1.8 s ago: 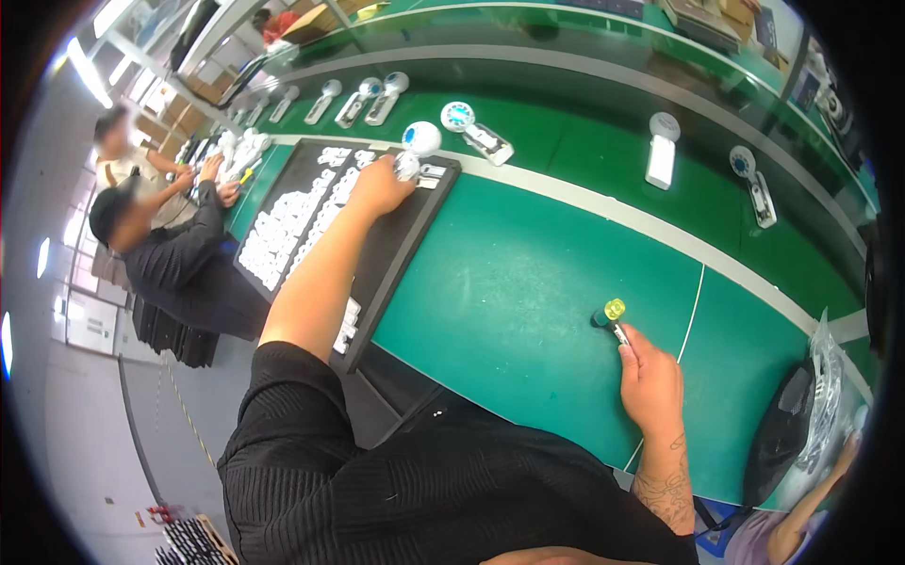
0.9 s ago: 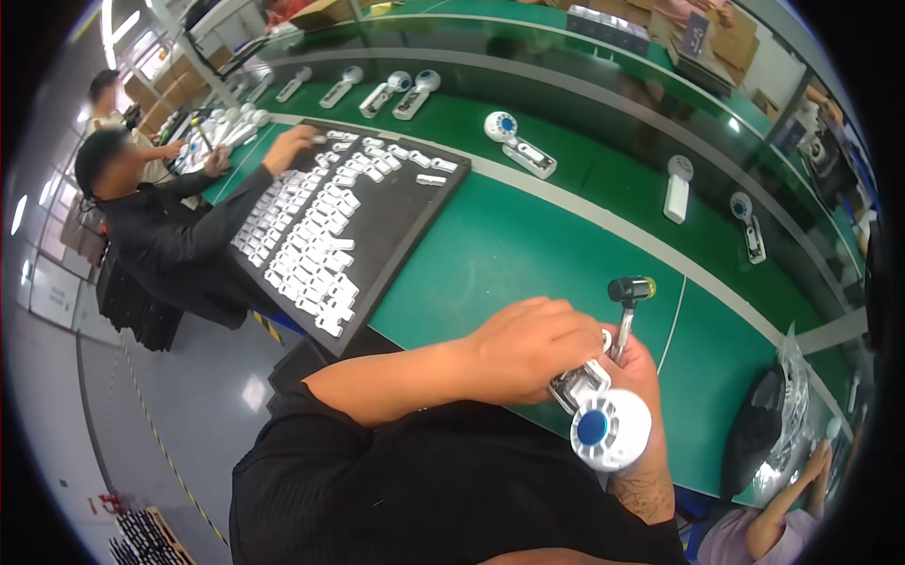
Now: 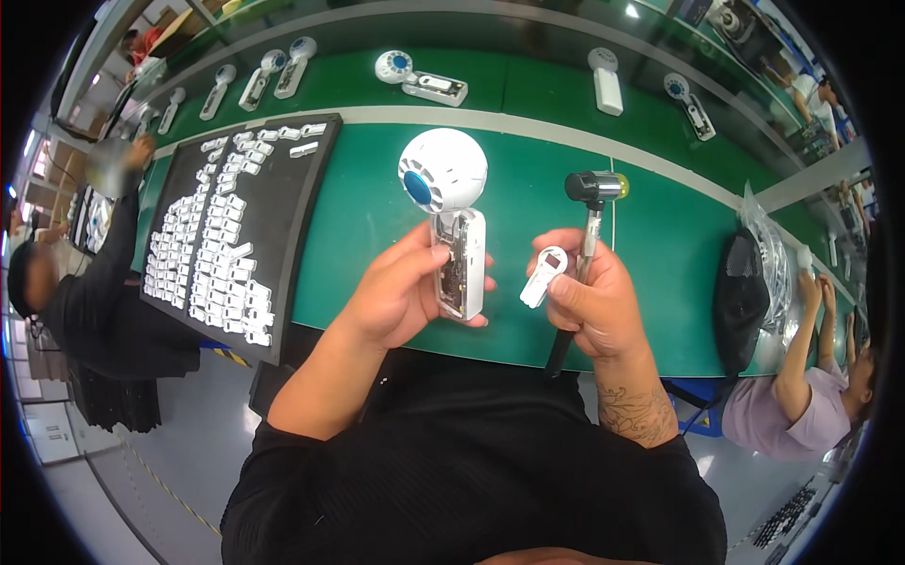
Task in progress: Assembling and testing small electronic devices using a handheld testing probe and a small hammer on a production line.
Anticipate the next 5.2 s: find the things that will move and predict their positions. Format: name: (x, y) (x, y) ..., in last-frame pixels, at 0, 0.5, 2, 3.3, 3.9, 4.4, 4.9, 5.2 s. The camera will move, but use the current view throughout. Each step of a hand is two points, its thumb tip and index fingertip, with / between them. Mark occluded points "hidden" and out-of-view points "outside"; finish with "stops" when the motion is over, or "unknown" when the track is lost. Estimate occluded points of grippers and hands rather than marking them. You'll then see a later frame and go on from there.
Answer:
small hammer with yellow and black head: (595, 201) (589, 217) (673, 328) (548, 240) (550, 235) (565, 235) (556, 233) (548, 229)
white handheld fan with blue center: (452, 219) (453, 206) (488, 198) (474, 205) (442, 184) (264, 176) (156, 186) (154, 183)
small white plastic cover: (544, 275) (529, 282) (489, 241) (471, 235) (443, 213) (269, 201) hidden hidden
left hand: (440, 244)/(468, 221) (459, 244)/(473, 215) (499, 264)/(480, 199) (473, 242)/(480, 212) (444, 216)/(445, 195) (273, 217)/(279, 200) (160, 196)/(163, 204) (163, 203)/(157, 207)
right hand: (548, 279)/(536, 241) (533, 294)/(534, 257) (601, 300)/(608, 255) (567, 263)/(561, 247) (570, 257)/(562, 242) (584, 256)/(577, 245) (571, 250)/(567, 239) (562, 245)/(559, 234)

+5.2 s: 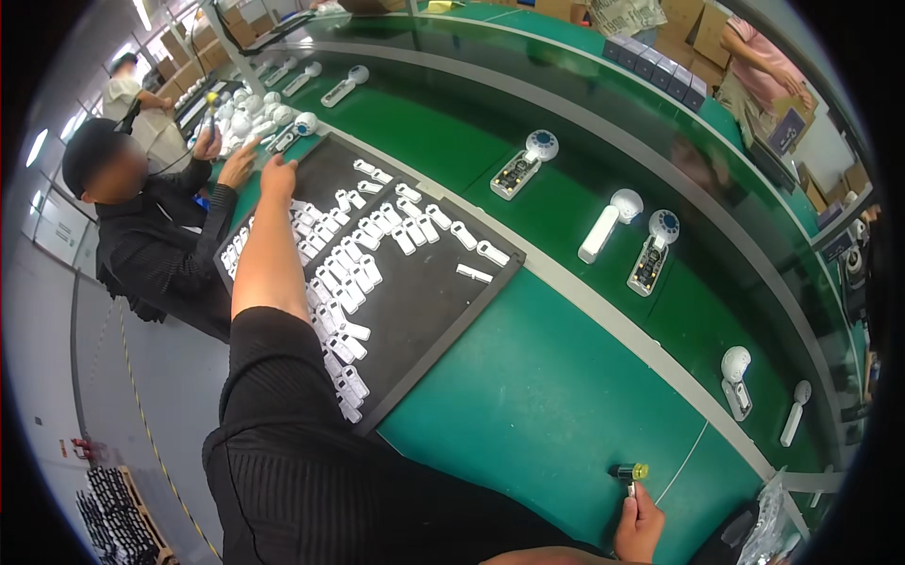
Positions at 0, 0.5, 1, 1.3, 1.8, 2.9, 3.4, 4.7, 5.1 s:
small hammer with yellow and black head: (629, 476) (623, 451) (756, 382) (752, 355) (651, 261) (637, 456) (604, 461) (740, 485) (693, 459)
white handheld fan with blue center: (735, 383) (735, 383) (743, 388) (742, 368) (761, 414) (761, 414) (761, 414) (761, 414) hidden
white handheld fan with blue center: (653, 253) (653, 253) (653, 253) (653, 253) (695, 281) (610, 446) (611, 439) stops
white handheld fan with blue center: (525, 164) (525, 164) (559, 182) (569, 182) (592, 196) (533, 377) (533, 377) (499, 402) (515, 408)
small white plastic cover: (474, 273) (474, 273) hidden hidden hidden (503, 283) (543, 507) (707, 489) (652, 476)
left hand: (290, 161)/(282, 158) (535, 219)/(548, 194) (554, 197)/(552, 191) (587, 197)/(570, 193) (591, 228)/(576, 212) (490, 293)/(500, 280) (532, 505)/(557, 502) (475, 446)/(503, 414) (500, 457)/(529, 420)
right hand: (629, 499)/(634, 484) (624, 476)/(628, 462) (731, 411)/(749, 403) (728, 385)/(745, 370) (650, 282)/(674, 287) (607, 475)/(631, 457) (550, 501)/(554, 470) (709, 490)/(712, 478) (661, 482)/(662, 464)

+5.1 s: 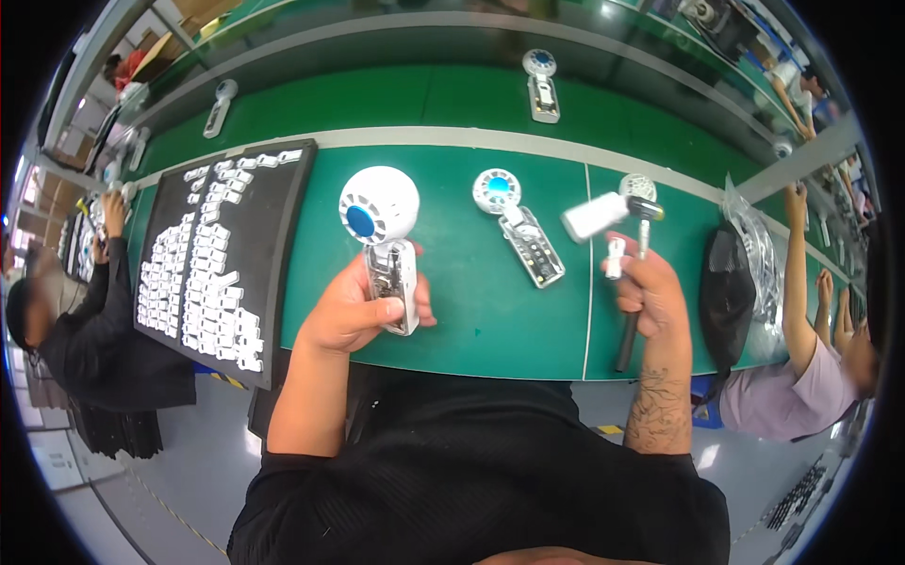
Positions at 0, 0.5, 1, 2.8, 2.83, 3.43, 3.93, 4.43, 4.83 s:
small hammer with yellow and black head: (645, 216) (633, 222) (523, 208) (620, 337) (651, 366) (509, 265) (488, 305) (479, 311) (474, 314)
white handheld fan with blue center: (387, 247) (422, 236) (442, 228) (425, 227) (425, 227) (417, 236) (401, 229) (401, 219) (407, 207)
small white plastic cover: (615, 257) (573, 293) (470, 278) (443, 271) (445, 270) (431, 278) (416, 269) (413, 255) (412, 248)
left hand: (405, 304)/(420, 258) (412, 253)/(438, 252) (470, 306)/(447, 223) (454, 305)/(435, 231) (456, 302)/(437, 228) (445, 302)/(431, 235) (426, 283)/(427, 234) (414, 265)/(428, 227) (420, 251)/(430, 222)
right hand: (628, 257)/(618, 243) (582, 296)/(576, 254) (472, 291)/(478, 255) (544, 324)/(536, 297) (551, 337)/(544, 307) (521, 294)/(512, 257) (516, 324)/(504, 302) (509, 330)/(496, 309) (510, 331)/(494, 311)

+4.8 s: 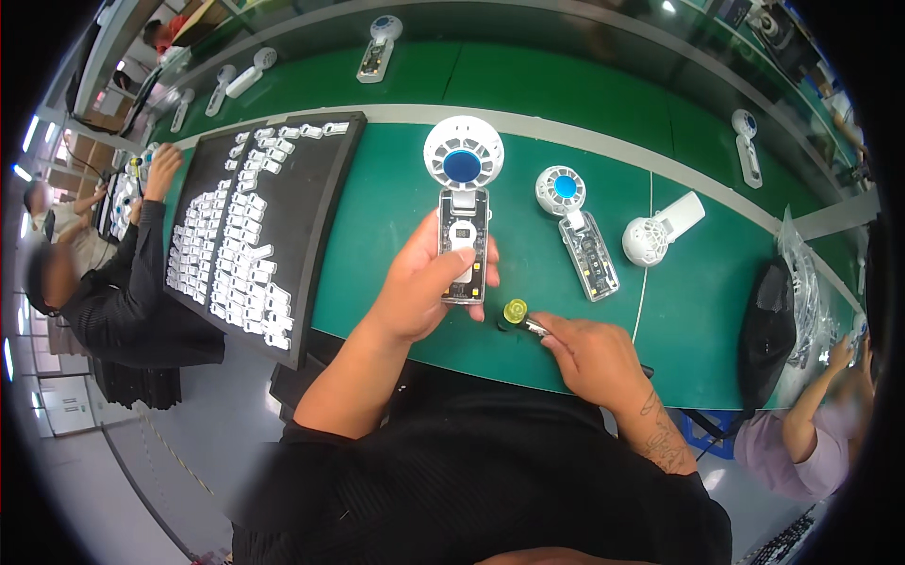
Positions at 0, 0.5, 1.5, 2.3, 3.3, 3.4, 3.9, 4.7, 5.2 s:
small hammer with yellow and black head: (518, 316) (517, 315) (651, 160) (668, 161) (747, 235) (622, 220) (571, 231) (643, 214) (645, 218)
white handheld fan with blue center: (577, 232) (577, 232) (577, 232) (538, 206) (493, 207) stops
white handheld fan with blue center: (747, 148) (747, 148) (747, 148) (747, 148) (655, 188) (516, 205) (429, 215) (205, 179) (161, 173)
white handheld fan with blue center: (464, 208) (501, 60) (551, 54) stops
white handheld fan with blue center: (378, 49) (378, 49) (476, 179) (428, 182) stops
white handheld fan: (662, 229) (662, 229) (644, 197) (553, 197) stops
small white plastic cover: (462, 244) (493, 81) hidden hidden hidden hidden hidden hidden hidden
left hand: (470, 249)/(483, 218) (467, 70)/(464, 70) (488, 243)/(484, 193) (536, 307)/(562, 268) (587, 313)/(597, 226) (550, 273)/(562, 200) (469, 286)/(480, 207) (211, 192)/(222, 191) (172, 204)/(169, 210)
right hand: (552, 339)/(539, 316) (549, 338)/(538, 316) (644, 242)/(643, 200) (649, 212)/(670, 213) (650, 280)/(687, 261) (564, 288)/(600, 256) (507, 313)/(523, 281) (629, 253)/(626, 250) (624, 258)/(618, 255)

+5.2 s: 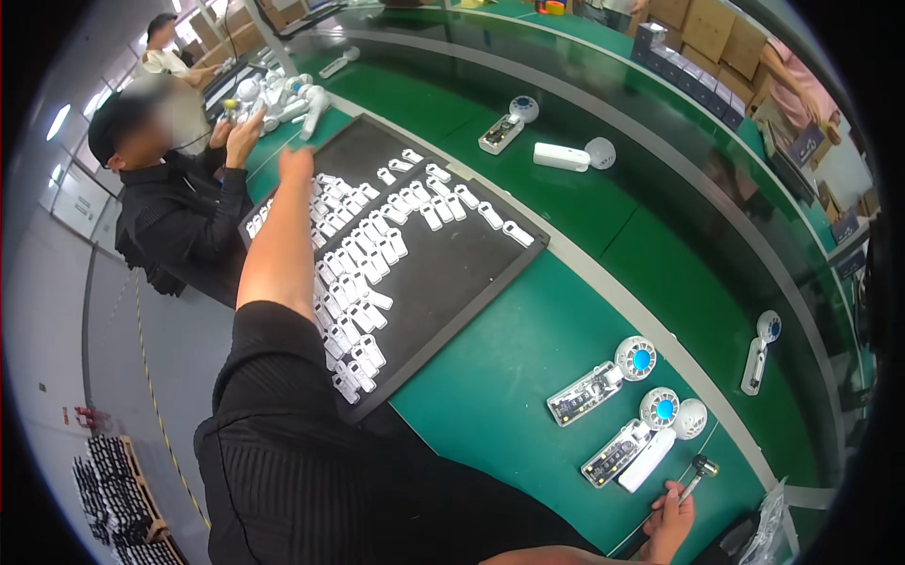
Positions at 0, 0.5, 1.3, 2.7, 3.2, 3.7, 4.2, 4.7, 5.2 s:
small hammer with yellow and black head: (703, 470) (702, 471) (696, 476) (708, 462) (724, 485) (724, 487) (724, 490) (724, 494) (754, 503)
white handheld fan with blue center: (508, 124) (508, 124) (580, 147) (561, 247) (533, 262) outside outside (283, 466) (339, 460)
small white plastic cover: (518, 233) (518, 233) (518, 233) hidden hidden hidden (649, 494) (720, 494) (706, 562)
left hand: (305, 147)/(298, 149) (507, 172)/(507, 148) (562, 159)/(550, 137) (516, 233)/(525, 212) (516, 244)/(526, 223) (596, 530)/(597, 529) (536, 563)/(548, 554) (318, 480)/(317, 469) (367, 477)/(367, 469)
right hand: (671, 491)/(667, 485) (674, 492)/(669, 487) (666, 497)/(663, 491) (680, 481)/(673, 477) (690, 496)/(685, 487) (612, 516)/(615, 479) (624, 538)/(629, 498) (686, 530)/(697, 491) outside/(734, 528)

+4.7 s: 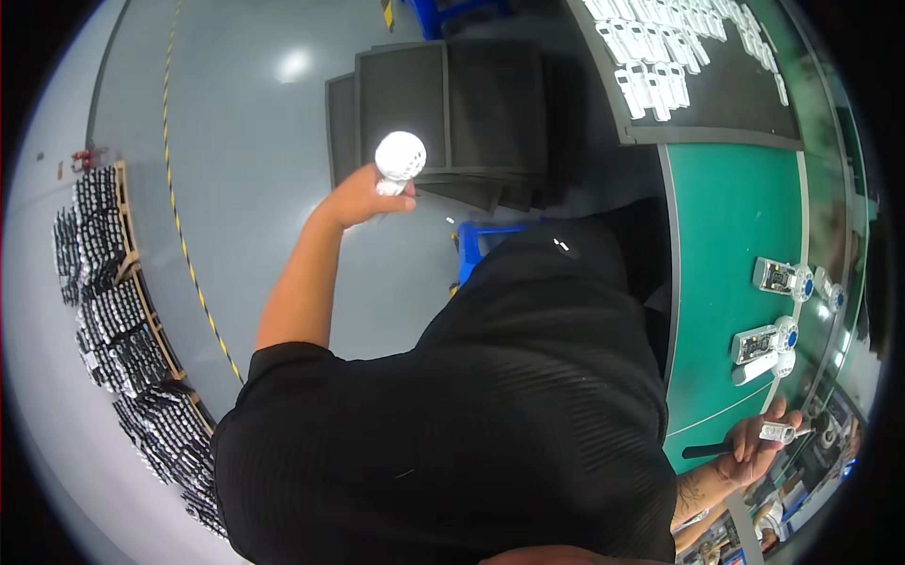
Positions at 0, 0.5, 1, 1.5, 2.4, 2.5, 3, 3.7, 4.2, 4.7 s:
small hammer with yellow and black head: (806, 431) (803, 456) (799, 478) (823, 440) (786, 447) (781, 450) (774, 433) (793, 374) (791, 385) (754, 453)
white handheld fan with blue center: (396, 167) (436, 189) (517, 226) (571, 238) (806, 322) (809, 345) (779, 329) (794, 344) (792, 324) (802, 320)
small white plastic cover: (776, 432) (760, 485) (753, 480) (764, 452) (696, 356) (694, 357) (681, 368) (681, 276) (683, 255) (689, 247)
left hand: (415, 203)/(412, 188) (446, 217)/(444, 208) (494, 257)/(490, 262) (471, 243)/(468, 245) (799, 328)/(798, 332) (805, 345)/(806, 347) (776, 330)/(773, 332) (759, 382)/(794, 339) (764, 356)/(788, 323) (773, 349)/(801, 316)
right hand: (775, 441)/(789, 416) (758, 490)/(773, 467) (763, 480)/(779, 460) (801, 447)/(802, 432) (760, 444)/(772, 429) (758, 442)/(769, 427) (748, 422)/(760, 408) (769, 368)/(775, 364) (769, 392)/(779, 386) (771, 394)/(797, 384)

